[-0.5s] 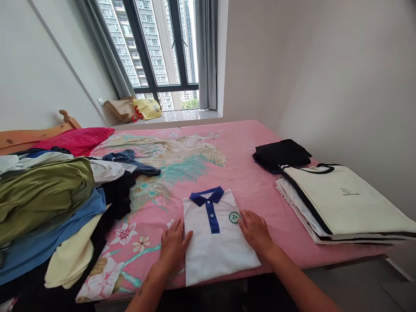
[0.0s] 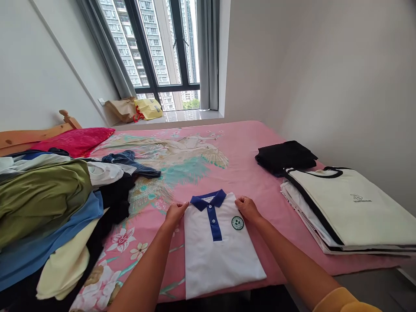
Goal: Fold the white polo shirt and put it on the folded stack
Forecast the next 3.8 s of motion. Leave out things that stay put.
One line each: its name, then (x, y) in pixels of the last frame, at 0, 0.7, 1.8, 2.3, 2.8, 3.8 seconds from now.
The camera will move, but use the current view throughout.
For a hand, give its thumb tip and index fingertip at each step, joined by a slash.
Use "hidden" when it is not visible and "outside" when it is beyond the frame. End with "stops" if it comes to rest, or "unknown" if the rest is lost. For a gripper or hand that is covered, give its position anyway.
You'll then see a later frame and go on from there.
white polo shirt with blue collar: (220, 243) (220, 243) (218, 243) (221, 247) outside (377, 189)
left hand: (189, 202)/(184, 211) (184, 208)/(179, 201) (189, 292)/(199, 274) (188, 286)/(197, 268) (291, 263)/(269, 252) (351, 219)/(373, 215)
right hand: (235, 201)/(236, 206) (235, 198)/(236, 199) (257, 273)/(245, 259) (265, 263)/(257, 256) outside outside

